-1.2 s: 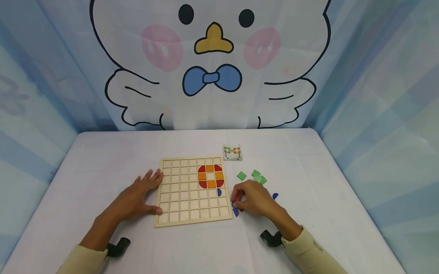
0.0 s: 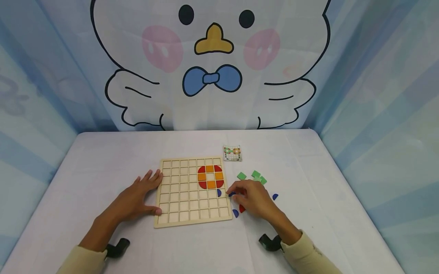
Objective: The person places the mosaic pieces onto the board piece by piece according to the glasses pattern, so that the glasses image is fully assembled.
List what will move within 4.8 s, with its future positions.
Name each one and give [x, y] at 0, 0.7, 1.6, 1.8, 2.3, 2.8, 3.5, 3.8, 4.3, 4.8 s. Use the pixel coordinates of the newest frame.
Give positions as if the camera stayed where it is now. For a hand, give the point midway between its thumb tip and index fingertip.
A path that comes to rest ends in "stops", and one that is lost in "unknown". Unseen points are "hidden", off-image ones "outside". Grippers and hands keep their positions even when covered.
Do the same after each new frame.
blue semicircle piece: [232, 194] [222, 197] [220, 203] stops
blue semicircle piece: [236, 213] [236, 213] [236, 213] [236, 213] [234, 210] [234, 213] [220, 211] [216, 214] stops
right hand: [231, 194] [224, 196] [224, 197] [234, 198] [235, 211] [234, 213] [224, 211] [217, 211] [216, 214] [226, 196]

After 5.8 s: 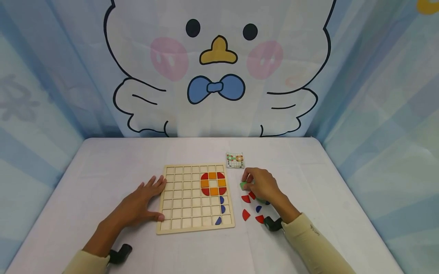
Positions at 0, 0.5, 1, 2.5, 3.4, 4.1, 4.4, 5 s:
green square piece: [244, 186] [227, 184] [203, 183] [196, 184] stops
green square piece: hidden hidden hidden hidden [257, 181] [245, 180] [232, 179] [200, 184]
right hand: [244, 184] [230, 181] [205, 180] [233, 177] [258, 181] [247, 178] [234, 177] [203, 180]

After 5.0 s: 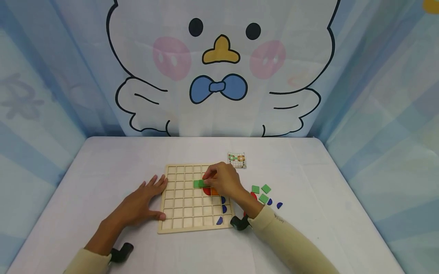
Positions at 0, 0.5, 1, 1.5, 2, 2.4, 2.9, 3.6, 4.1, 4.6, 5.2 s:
green square piece: [202, 183] [189, 183] stops
red quarter-circle piece: [254, 196] [254, 196] [254, 196] [254, 196] [254, 196] [252, 195] [246, 189] [216, 177] [194, 176] [188, 176] [188, 176]
right hand: [205, 180] [191, 181] [192, 180] [217, 179] [246, 187] [252, 194] [245, 188] [217, 177] [196, 174] [188, 174] [197, 174]

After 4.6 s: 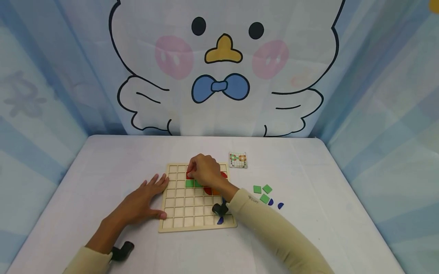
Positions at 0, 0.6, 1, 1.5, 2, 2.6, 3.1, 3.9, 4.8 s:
green square piece: [257, 190] [257, 190] [257, 190] [257, 190] [254, 188] [230, 181] [207, 178] [182, 175] [180, 174]
right hand: [190, 173] [199, 173] [221, 175] [253, 182] [255, 187] [233, 180] [209, 176] [186, 173] [184, 171]

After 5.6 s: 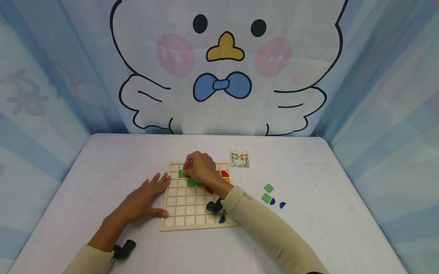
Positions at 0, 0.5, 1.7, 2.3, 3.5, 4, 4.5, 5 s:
red quarter-circle piece: [249, 201] [249, 201] [249, 201] [249, 202] [212, 184] [185, 177] [173, 174] [174, 175]
right hand: [186, 171] [189, 172] [251, 179] [249, 200] [215, 181] [189, 174] [178, 171] [179, 172]

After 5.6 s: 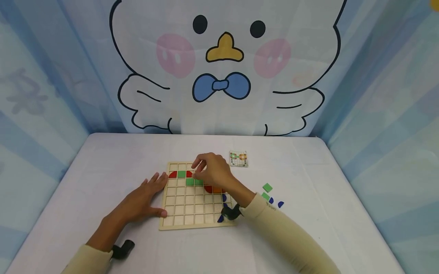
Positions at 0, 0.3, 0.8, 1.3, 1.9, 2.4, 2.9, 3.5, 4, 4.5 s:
green square piece: [268, 187] [268, 187] [267, 187] [267, 187] [250, 183] [220, 181] [192, 183] [171, 182] stops
right hand: [195, 172] [217, 175] [256, 179] [267, 185] [252, 181] [224, 179] [195, 181] [177, 179] [177, 180] [190, 182]

